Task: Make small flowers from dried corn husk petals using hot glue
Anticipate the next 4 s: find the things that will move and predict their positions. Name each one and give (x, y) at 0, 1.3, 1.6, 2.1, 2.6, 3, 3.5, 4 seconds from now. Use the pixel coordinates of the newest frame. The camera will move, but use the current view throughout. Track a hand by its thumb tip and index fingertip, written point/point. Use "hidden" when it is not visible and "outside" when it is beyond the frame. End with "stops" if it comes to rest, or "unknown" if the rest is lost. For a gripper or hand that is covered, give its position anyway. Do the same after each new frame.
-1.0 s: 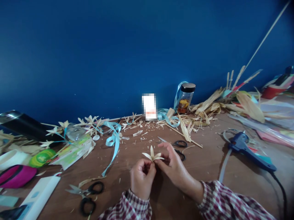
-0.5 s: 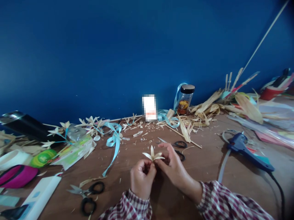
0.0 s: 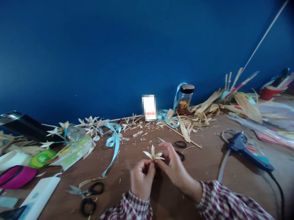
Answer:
left hand: (154, 163)/(154, 166) (153, 160)/(156, 160) (155, 161)/(155, 162) (154, 161)/(154, 162) (152, 160)/(153, 161) (151, 162)/(152, 163) (155, 163)/(154, 161) (154, 162)/(155, 162)
right hand: (157, 159)/(160, 147) (158, 155)/(162, 143) (158, 157)/(161, 144) (157, 159)/(160, 147) (158, 159)/(160, 145) (160, 160)/(156, 159) (159, 159)/(160, 147) (159, 160)/(158, 150)

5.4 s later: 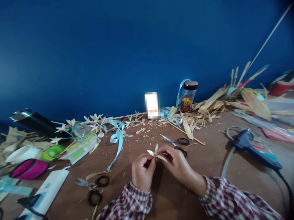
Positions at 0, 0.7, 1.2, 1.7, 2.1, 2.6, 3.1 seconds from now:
small corn husk flower: (156, 154) (155, 153) (139, 146) (135, 142) (144, 145) (150, 149) (147, 149)
left hand: (154, 158)/(156, 160) (153, 157)/(156, 159) (144, 149)/(145, 153) (139, 146)/(139, 147) (147, 150)/(146, 149) (151, 152)/(152, 154) (146, 151)/(148, 155)
right hand: (160, 156)/(157, 156) (159, 155)/(157, 155) (171, 167)/(169, 172) (279, 147)/(270, 132) (239, 141)/(235, 135) (227, 132)/(220, 129) unknown

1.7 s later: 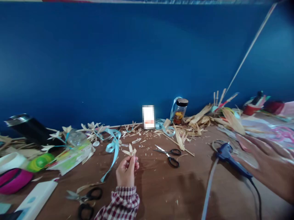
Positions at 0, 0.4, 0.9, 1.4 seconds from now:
small corn husk flower: (131, 152) (140, 155) (145, 159) (143, 158)
left hand: (136, 156)/(135, 157) (143, 160)/(142, 159) (147, 161)/(147, 163) (142, 161)/(144, 165)
right hand: (243, 157)/(239, 145) (218, 152)/(215, 147) (209, 145)/(204, 141) unknown

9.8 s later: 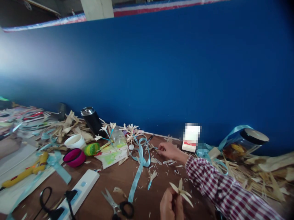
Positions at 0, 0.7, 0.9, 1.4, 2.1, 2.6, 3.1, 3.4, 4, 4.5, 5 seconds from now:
small corn husk flower: (181, 191) (180, 188) (174, 183) (175, 181) (186, 190) (178, 186) (173, 181) (176, 180) (183, 196) (183, 195) (187, 200)
corn husk petal strip: hidden (165, 151) (173, 156) (189, 197) (194, 198) (194, 201) (202, 196) (199, 196) (198, 198) (199, 204) (198, 197)
left hand: (179, 194)/(180, 192) (179, 195)/(181, 195) (178, 190)/(178, 194) (183, 193)/(181, 193) (195, 210)/(193, 206) (188, 202)/(184, 197) (185, 195)/(177, 189) (185, 194)/(177, 189) (190, 207)/(189, 201) (187, 204)/(190, 204) (169, 189)/(165, 181)
right hand: (159, 152)/(159, 151) (166, 155)/(166, 154) (174, 159)/(175, 159) (192, 205)/(192, 205) (196, 204)/(195, 205) (198, 210)/(196, 210) (204, 202)/(202, 205) (203, 202)/(201, 204) (198, 203)/(197, 205) (198, 212)/(198, 215) (199, 205)/(198, 206)

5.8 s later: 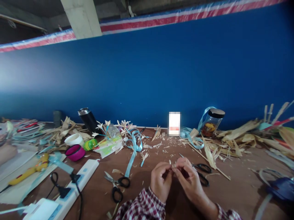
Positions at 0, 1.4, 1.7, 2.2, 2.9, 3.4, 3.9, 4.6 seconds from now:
corn husk petal strip: (173, 166) hidden hidden (170, 172) (182, 171) (180, 173) (182, 172) (181, 178)
left hand: (171, 170)/(176, 170) (169, 172)/(173, 173) (167, 169)/(172, 168) (173, 171)/(176, 175) (183, 177)/(181, 184) (182, 176)/(180, 182) (175, 171)/(175, 173) (183, 181)/(181, 182)
right hand: (174, 169)/(174, 170) (150, 126)/(150, 128) (152, 128)/(151, 128) (174, 165)/(171, 163) (184, 166)/(182, 164) (182, 167)/(184, 170) (184, 164)/(184, 168) (182, 169)/(181, 171)

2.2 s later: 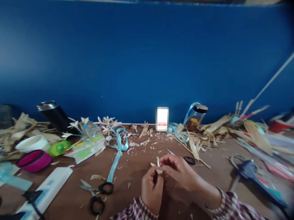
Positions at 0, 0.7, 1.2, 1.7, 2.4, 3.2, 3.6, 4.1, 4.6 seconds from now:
small corn husk flower: (157, 164) (157, 164) (157, 164) (157, 164) (157, 164) (159, 167) (159, 165) (163, 161) (162, 162)
corn husk petal strip: (159, 171) (171, 169) (169, 170) (171, 169) (170, 175) (148, 156) (150, 157) (160, 165) (161, 165)
left hand: (162, 170)/(164, 174) (172, 174)/(170, 181) (171, 174)/(169, 180) (164, 169)/(164, 171) (172, 178)/(169, 180) (152, 159)/(149, 160) (155, 161)/(152, 162) (164, 169)/(161, 171) (162, 169)/(161, 170)
right hand: (163, 164)/(160, 162) (173, 163)/(171, 161) (172, 165)/(173, 167) (173, 161)/(173, 165) (171, 166)/(170, 168) (164, 176)/(165, 173) (166, 170)/(166, 172) (165, 167)/(163, 172) (164, 170)/(163, 173)

